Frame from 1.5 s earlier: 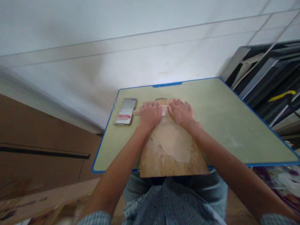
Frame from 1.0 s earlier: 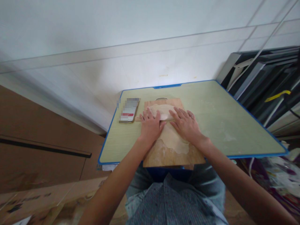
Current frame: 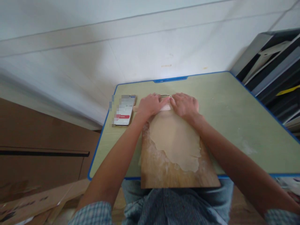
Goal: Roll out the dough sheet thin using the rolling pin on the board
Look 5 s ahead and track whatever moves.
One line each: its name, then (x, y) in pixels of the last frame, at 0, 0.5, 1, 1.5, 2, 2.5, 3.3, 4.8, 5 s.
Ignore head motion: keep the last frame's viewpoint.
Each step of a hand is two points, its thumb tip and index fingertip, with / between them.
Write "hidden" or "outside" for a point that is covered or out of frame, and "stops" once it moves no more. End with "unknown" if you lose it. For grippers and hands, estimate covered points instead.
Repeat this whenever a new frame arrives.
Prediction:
wooden rolling pin: (166, 107) (165, 105) (167, 115) (168, 117) (168, 107) (169, 105) (169, 119) (168, 107) (168, 111)
left hand: (169, 98)/(160, 100) (167, 95)/(160, 99) (169, 117)/(165, 108) (166, 118)/(165, 109) (167, 97)/(162, 99) (166, 92)/(159, 97) (168, 121)/(159, 109) (167, 99)/(160, 101) (167, 107)/(161, 105)
right hand: (171, 99)/(173, 102) (172, 97)/(172, 101) (174, 116)/(174, 112) (173, 120)/(173, 108) (172, 101)/(172, 101) (173, 96)/(175, 99) (177, 119)/(177, 109) (174, 99)/(173, 100) (175, 106)/(176, 108)

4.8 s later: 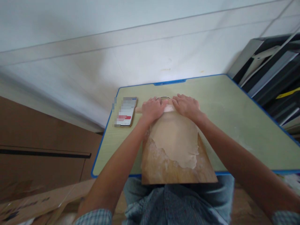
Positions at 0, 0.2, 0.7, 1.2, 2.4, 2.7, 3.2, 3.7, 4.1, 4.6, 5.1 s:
wooden rolling pin: (168, 108) (168, 112) (168, 116) (168, 107) (169, 117) (170, 120) (167, 107) (166, 102) (168, 106) (170, 121) (168, 117)
left hand: (166, 101)/(160, 103) (166, 108)/(161, 106) (168, 116)/(162, 107) (167, 99)/(160, 101) (170, 121)/(162, 109) (170, 127)/(163, 112) (168, 96)/(161, 95) (164, 86)/(159, 94) (167, 96)/(160, 100) (166, 123)/(160, 121) (157, 106)/(154, 104)
right hand: (173, 101)/(173, 101) (174, 107)/(175, 109) (173, 116)/(175, 106) (172, 100)/(172, 101) (176, 119)/(176, 110) (179, 125)/(177, 113) (172, 99)/(172, 98) (171, 91)/(172, 92) (173, 99)/(173, 101) (183, 124)/(181, 119) (184, 114)/(183, 112)

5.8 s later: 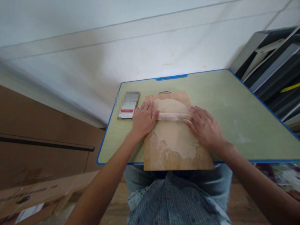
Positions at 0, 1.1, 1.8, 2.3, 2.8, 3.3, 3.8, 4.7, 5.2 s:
wooden rolling pin: (169, 117) (169, 130) (170, 135) (170, 144) (170, 148) (170, 158) (174, 136) (177, 129) (172, 137)
left hand: (158, 110)/(154, 102) (156, 141)/(153, 124) (157, 150)/(153, 131) (157, 157)/(152, 137) (155, 162)/(151, 142) (155, 175)/(149, 150) (165, 124)/(162, 111) (176, 110)/(170, 100) (160, 118)/(163, 110)
right hand: (184, 120)/(187, 110) (184, 147)/(192, 127) (184, 156)/(193, 133) (186, 165)/(193, 142) (186, 169)/(194, 146) (188, 176)/(195, 152) (188, 152)/(192, 134) (189, 147)/(192, 129) (180, 159)/(186, 141)

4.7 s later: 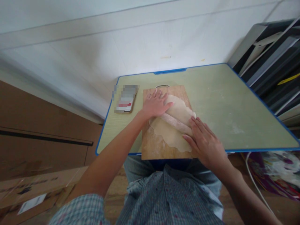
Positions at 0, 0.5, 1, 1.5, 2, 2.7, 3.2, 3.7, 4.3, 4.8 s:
wooden rolling pin: (173, 122) (169, 129) (163, 134) (161, 137) (170, 125) (164, 119) (171, 124) (176, 127) (182, 131) (187, 133)
left hand: (173, 103)/(167, 93) (158, 111)/(161, 104) (150, 119)/(153, 111) (146, 132)/(148, 121) (156, 140)/(152, 137) (160, 134)/(157, 118) (175, 147)/(162, 126) (184, 155)/(170, 133) (189, 159)/(176, 138) (192, 164)/(182, 142)
right hand: (184, 137)/(188, 121) (176, 149)/(182, 132) (171, 157)/(175, 138) (184, 150)/(178, 139) (187, 117)/(181, 113) (158, 101)/(159, 91) (169, 106)/(166, 96) (182, 108)/(175, 101) (191, 113)/(182, 106) (199, 118)/(191, 108)

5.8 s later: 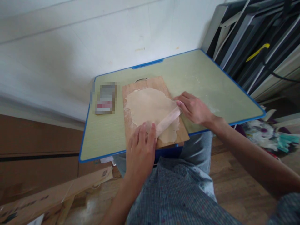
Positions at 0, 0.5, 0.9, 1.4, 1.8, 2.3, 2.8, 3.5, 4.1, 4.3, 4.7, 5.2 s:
wooden rolling pin: (165, 124) (160, 118) (164, 125) (168, 135) (167, 133) (157, 115) (155, 109) (155, 106) (153, 101) (153, 100) (153, 99) (153, 103)
left hand: (154, 139)/(153, 125) (149, 117)/(142, 108) (153, 129)/(142, 115) (159, 148)/(147, 128) (156, 144)/(145, 126) (147, 110)/(139, 102) (141, 97)/(138, 96) (144, 99)/(141, 97) (144, 90)/(143, 92) (145, 87)/(145, 92) (145, 87)/(145, 91) (147, 97)/(145, 93)
right hand: (177, 103)/(173, 104) (172, 102)/(166, 94) (182, 116)/(174, 106) (191, 139)/(187, 122) (185, 137)/(185, 116) (167, 102)/(165, 94) (162, 94)/(162, 90) (155, 95)/(153, 90) (150, 86)/(151, 84) (149, 84)/(151, 86) (150, 85)/(151, 86) (149, 95)/(150, 91)

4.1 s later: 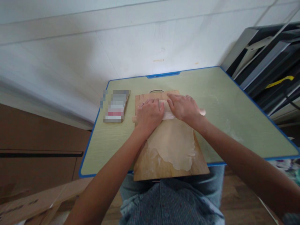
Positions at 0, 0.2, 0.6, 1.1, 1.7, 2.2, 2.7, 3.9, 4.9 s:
wooden rolling pin: (169, 116) (168, 114) (169, 113) (169, 118) (168, 112) (167, 107) (167, 103) (167, 110) (165, 101)
left hand: (162, 103)/(159, 104) (163, 101)/(160, 104) (163, 100)/(160, 103) (164, 112)/(161, 106) (162, 100)/(160, 103) (161, 90)/(160, 96) (161, 85)/(160, 91) (159, 102)/(156, 97) (158, 84)/(157, 92)
right hand: (169, 100)/(168, 96) (168, 98)/(167, 98) (168, 98)/(167, 99) (167, 110)/(167, 105) (165, 100)/(165, 100) (163, 91)/(165, 94) (164, 86)/(165, 89) (163, 101)/(164, 101) (160, 84)/(163, 87)

